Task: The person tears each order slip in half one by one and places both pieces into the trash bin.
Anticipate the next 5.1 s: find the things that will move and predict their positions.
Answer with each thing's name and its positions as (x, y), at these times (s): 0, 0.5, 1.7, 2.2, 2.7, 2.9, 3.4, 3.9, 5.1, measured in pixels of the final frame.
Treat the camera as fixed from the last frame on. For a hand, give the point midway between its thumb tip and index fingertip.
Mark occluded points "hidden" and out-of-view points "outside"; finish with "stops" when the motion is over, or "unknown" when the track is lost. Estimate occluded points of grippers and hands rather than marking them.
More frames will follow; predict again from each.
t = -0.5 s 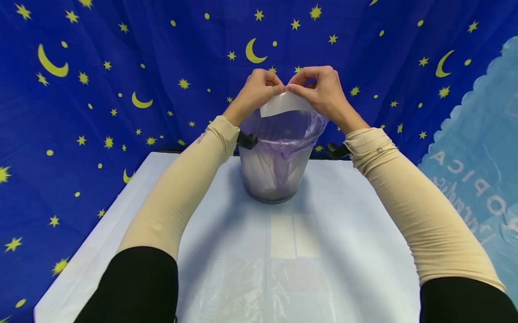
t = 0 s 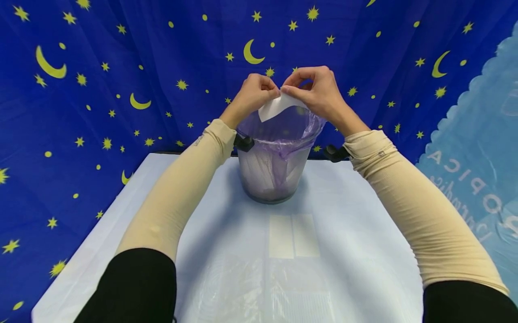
white paper order slip: (282, 103) (282, 103) (309, 95) (317, 98) hidden hidden hidden hidden hidden
torn half of white slip: hidden hidden (257, 105) (246, 98) hidden hidden hidden hidden hidden
left hand: (277, 93) (275, 95) (256, 86) (244, 78) (236, 81) (221, 84) (207, 92) (208, 114) (216, 157)
right hand: (281, 86) (285, 84) (309, 71) (319, 75) (330, 82) (344, 88) (354, 104) (346, 128) (330, 176)

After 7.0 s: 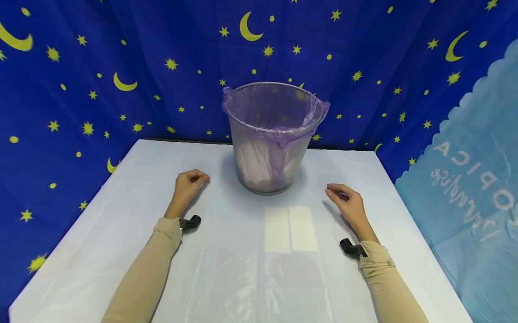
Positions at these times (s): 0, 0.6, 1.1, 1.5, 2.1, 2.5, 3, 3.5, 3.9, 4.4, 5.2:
left hand: (205, 178) (206, 177) (209, 179) (219, 183) (235, 191) (245, 195) (261, 204) (267, 211) stops
right hand: (325, 189) (326, 189) (324, 191) (319, 193) (304, 198) (295, 203) (289, 208) (289, 208) (288, 208) (288, 210) (285, 219)

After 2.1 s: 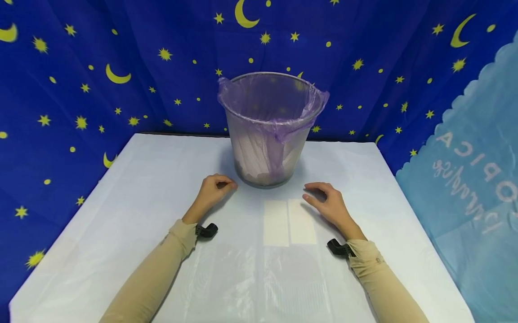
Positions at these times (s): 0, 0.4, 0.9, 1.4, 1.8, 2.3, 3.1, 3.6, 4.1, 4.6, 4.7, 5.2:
white paper order slip: (276, 223) (276, 223) (276, 223) (276, 223) (275, 223) (282, 232) (282, 230) (283, 229) (278, 214) (275, 210) (275, 211) (276, 216)
left hand: (233, 186) (243, 190) (259, 198) (265, 205) (266, 208) (266, 208) (265, 209) (265, 209) (267, 210) (264, 204) (264, 204) (267, 208)
right hand: (302, 192) (294, 197) (287, 202) (287, 202) (286, 202) (286, 204) (283, 213) (286, 218) (288, 206) (286, 208) (285, 209) (277, 206)

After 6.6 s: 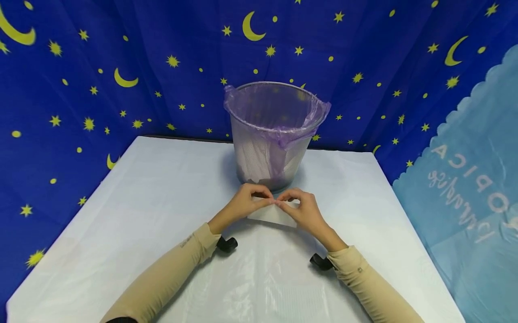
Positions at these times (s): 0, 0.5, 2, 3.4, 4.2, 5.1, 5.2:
white paper order slip: (274, 214) (276, 200) (285, 167) (293, 122) (286, 103) (282, 86) (283, 86)
left hand: (273, 201) (275, 188) (285, 153) (293, 104) (287, 84) (283, 65) (283, 64)
right hand: (275, 202) (278, 189) (290, 154) (301, 105) (292, 85) (286, 66) (287, 66)

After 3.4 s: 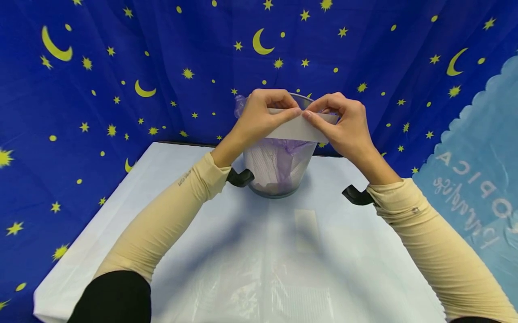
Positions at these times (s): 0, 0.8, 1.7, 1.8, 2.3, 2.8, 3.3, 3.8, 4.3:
white paper order slip: (299, 127) (292, 111) (289, 95) (289, 95) (291, 97) stops
left hand: (299, 111) (292, 94) (289, 76) (289, 75) (289, 78) (290, 80) (290, 88) (288, 91) (284, 94)
right hand: (305, 112) (298, 95) (292, 77) (293, 77) (294, 79) (298, 78) stops

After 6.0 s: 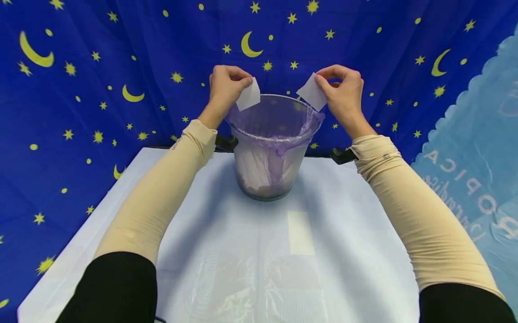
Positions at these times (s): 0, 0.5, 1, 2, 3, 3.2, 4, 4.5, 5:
left hand: (249, 77) (246, 81) (228, 83) (214, 98) (213, 128) (213, 132) (214, 152) (215, 166) (215, 176)
right hand: (314, 73) (318, 80) (333, 90) (339, 114) (333, 147) (331, 153) (326, 171) (323, 181) (322, 189)

